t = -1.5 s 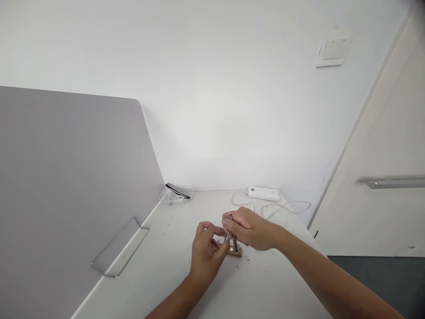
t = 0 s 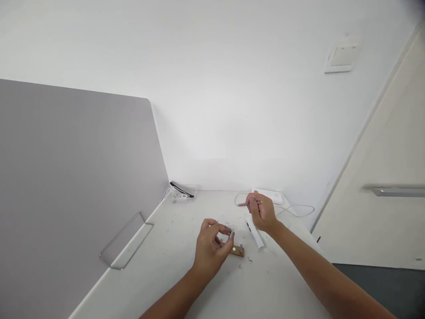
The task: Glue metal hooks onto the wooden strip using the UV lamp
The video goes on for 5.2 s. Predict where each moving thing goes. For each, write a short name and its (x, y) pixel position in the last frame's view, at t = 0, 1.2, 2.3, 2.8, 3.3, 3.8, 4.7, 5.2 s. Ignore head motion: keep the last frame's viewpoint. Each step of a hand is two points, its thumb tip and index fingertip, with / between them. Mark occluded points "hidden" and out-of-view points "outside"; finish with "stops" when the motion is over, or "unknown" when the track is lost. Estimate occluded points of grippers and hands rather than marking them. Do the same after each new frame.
pink metal pen tool: (250, 204) (250, 202) (244, 206) (244, 207) (243, 208) (242, 209) stops
small metal holder with gray nail tip: (231, 235) (240, 251) (240, 247) (236, 243) (238, 242) (240, 246) stops
left hand: (230, 235)/(231, 237) (241, 259)/(242, 260) (238, 247)/(236, 250) (237, 242)/(235, 246) (238, 242)/(236, 244) (240, 247)/(239, 251) stops
right hand: (251, 200)/(246, 206) (249, 209)/(245, 205) (246, 215)/(240, 207) (246, 214)/(240, 207) (245, 215)/(239, 209) (245, 216)/(238, 211) stops

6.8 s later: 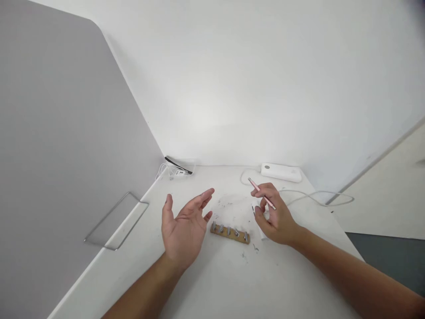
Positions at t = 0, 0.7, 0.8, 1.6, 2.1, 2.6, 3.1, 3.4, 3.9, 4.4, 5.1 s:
pink metal pen tool: (262, 193) (261, 197) (256, 202) (247, 215) stops
left hand: (172, 195)/(210, 192) (211, 216)/(218, 190) (230, 235)/(226, 195) (238, 244)/(239, 208) (236, 238)/(237, 213) (234, 235)/(237, 214) (231, 234)/(237, 216) (231, 234)/(236, 217) (231, 235)/(235, 218) (231, 236)/(236, 215) (231, 236)/(233, 214)
right hand: (257, 211)/(255, 197) (255, 224)/(254, 204) (253, 235)/(250, 210) (251, 247)/(241, 220) (251, 246)/(242, 220) (251, 246)/(242, 220) (249, 244)/(240, 218) (249, 244)/(241, 219) (249, 244)/(241, 219) (249, 244)/(241, 219) (251, 234)/(244, 220)

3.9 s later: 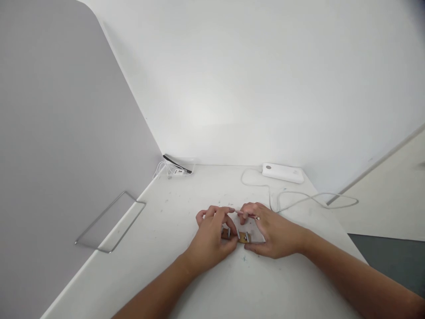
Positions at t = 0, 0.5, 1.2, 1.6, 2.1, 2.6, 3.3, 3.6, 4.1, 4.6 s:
pink metal pen tool: (247, 214) (247, 214) (248, 214) (248, 213) (248, 211) (246, 215) (264, 203) (279, 227) (276, 241) (274, 238)
wooden strip: (231, 235) (230, 235) (231, 234) (230, 234) (230, 234) (230, 234) (231, 236) (231, 249) stops
small metal holder with gray nail tip: (248, 237) (248, 237) (247, 231) (246, 230) (246, 231) (244, 231) (244, 217) (247, 236) (252, 246) (254, 247)
left hand: (232, 237)/(236, 220) (232, 238)/(237, 217) (232, 238)/(235, 215) (232, 239)/(235, 217) (231, 240)/(234, 216) (232, 238)/(234, 216) (240, 241)/(232, 212) (246, 248)/(243, 226) (252, 258)/(253, 244) (256, 264)/(257, 250)
right hand: (251, 246)/(242, 221) (250, 247)/(242, 220) (252, 236)/(245, 222) (251, 235)/(244, 219) (249, 232)/(245, 221) (246, 235)/(245, 221) (245, 218)/(252, 214) (254, 244)/(275, 226) (256, 255)/(272, 230) (257, 256)/(268, 229)

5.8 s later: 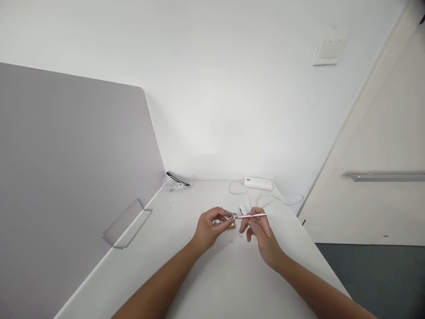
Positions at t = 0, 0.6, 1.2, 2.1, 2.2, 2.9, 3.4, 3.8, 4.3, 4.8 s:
small metal holder with gray nail tip: (234, 216) (233, 214) (226, 209) (228, 211) stops
right hand: (250, 219)/(248, 218) (253, 222)/(250, 223) (253, 219)/(248, 220) (254, 208)/(250, 213) (251, 210)/(248, 214) (250, 211)/(247, 215) (249, 211)/(246, 214) (252, 209)/(250, 213) stops

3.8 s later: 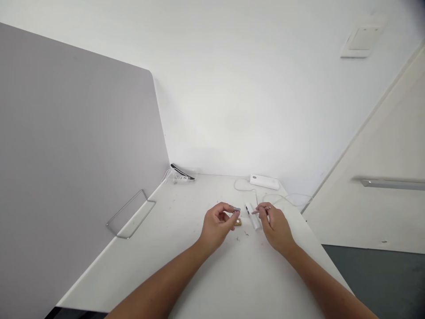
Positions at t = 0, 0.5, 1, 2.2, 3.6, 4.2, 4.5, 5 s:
pink metal pen tool: (261, 211) (262, 210) (263, 210) (247, 216) (245, 195) (241, 194) (245, 188) (239, 189)
right hand: (260, 207)/(257, 211) (260, 208)/(258, 209) (261, 207)/(259, 211) (246, 207)/(247, 219) (239, 193)/(237, 205) (237, 191)/(235, 200) (241, 188)/(244, 196) (238, 185)/(237, 194)

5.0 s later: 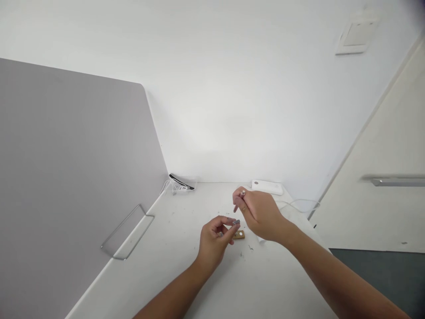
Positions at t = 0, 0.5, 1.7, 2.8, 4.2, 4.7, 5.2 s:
pink metal pen tool: (239, 202) (236, 209) (238, 218) (246, 205) (242, 201) (238, 212) (245, 218)
right hand: (237, 199)/(237, 207) (231, 206)/(233, 218) (232, 214)/(242, 230) (242, 202)/(245, 212) (240, 198)/(243, 207) (234, 208)/(236, 220) (237, 210)/(248, 223)

